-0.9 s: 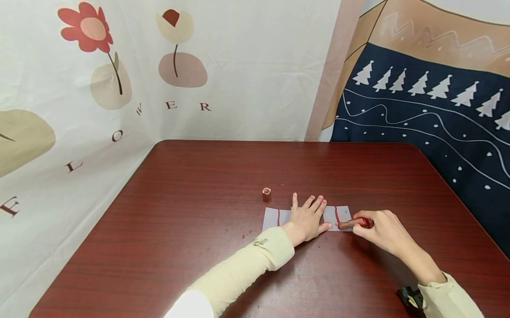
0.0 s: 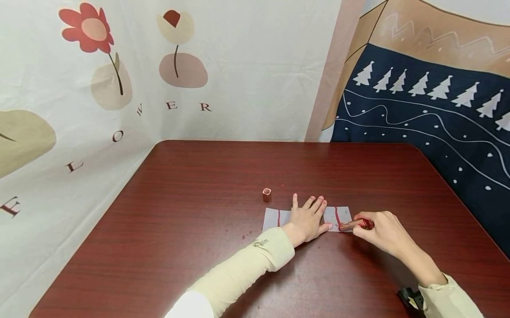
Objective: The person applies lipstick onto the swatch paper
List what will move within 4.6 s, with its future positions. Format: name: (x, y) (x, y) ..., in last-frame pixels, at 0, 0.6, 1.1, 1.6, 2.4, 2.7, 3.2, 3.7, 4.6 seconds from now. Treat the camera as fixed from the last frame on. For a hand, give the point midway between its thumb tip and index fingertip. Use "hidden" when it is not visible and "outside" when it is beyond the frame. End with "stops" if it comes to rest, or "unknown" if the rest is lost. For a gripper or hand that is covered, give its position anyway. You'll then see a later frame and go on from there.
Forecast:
rose-gold lipstick tube: (355, 224) (356, 225) (356, 226) (356, 226) (360, 224) (356, 212) (331, 195) (315, 196) (310, 199)
right hand: (349, 226) (349, 227) (349, 228) (349, 228) (354, 223) (353, 214) (334, 202) (313, 203) (308, 204)

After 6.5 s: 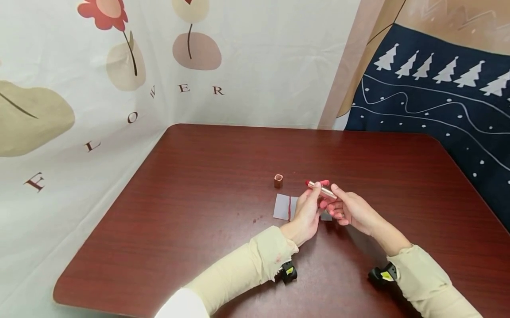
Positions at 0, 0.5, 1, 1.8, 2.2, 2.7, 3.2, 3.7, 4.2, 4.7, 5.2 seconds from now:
rose-gold lipstick cap: (278, 181) (278, 181) (278, 181) (278, 181) (278, 181) (278, 181) (278, 181) (277, 180) (288, 180) (302, 188) (305, 186)
right hand: (322, 197) (321, 198) (321, 201) (321, 200) (321, 197) (328, 199) (326, 199) (324, 200) (324, 193) (323, 185) (323, 185)

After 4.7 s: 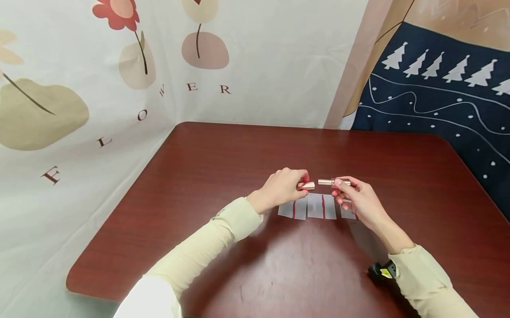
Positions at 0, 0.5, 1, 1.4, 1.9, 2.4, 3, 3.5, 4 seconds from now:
rose-gold lipstick tube: (333, 183) (332, 183) (335, 186) (334, 189) (335, 187) (332, 177) (321, 173) (322, 177) (322, 179)
rose-gold lipstick cap: (307, 185) (310, 184) (316, 186) (317, 190) (318, 186) (320, 169) (321, 163) (323, 168) (324, 170)
left hand: (299, 189) (304, 186) (309, 189) (312, 193) (314, 188) (314, 170) (318, 161) (318, 165) (319, 168)
right hand: (328, 183) (328, 183) (324, 187) (320, 191) (320, 189) (338, 185) (351, 199) stops

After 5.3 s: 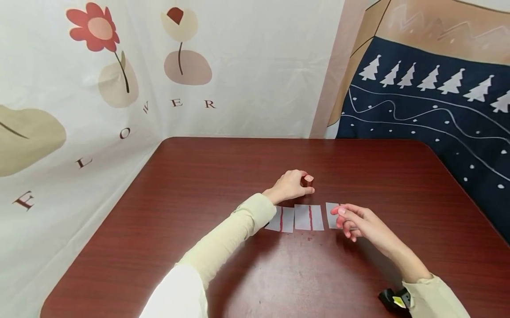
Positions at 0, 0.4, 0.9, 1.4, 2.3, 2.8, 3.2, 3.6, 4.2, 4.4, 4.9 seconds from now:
left hand: (305, 185) (290, 200) (263, 231) (264, 230) (263, 226) (260, 219) (256, 213) (252, 206) (243, 190) (237, 190) (244, 192)
right hand: (330, 214) (323, 228) (310, 233) (310, 235) (323, 228) (320, 224) (323, 219) (333, 210) (349, 197) (353, 200) (345, 203)

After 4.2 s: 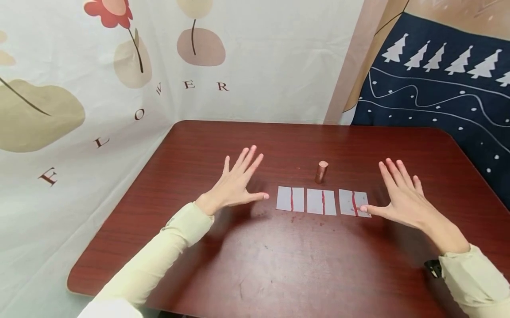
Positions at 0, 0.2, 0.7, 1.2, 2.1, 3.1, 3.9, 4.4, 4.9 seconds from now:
left hand: (257, 176) (250, 176) (257, 178) (262, 175) (262, 177) (258, 179) (261, 181) (262, 180) (266, 192)

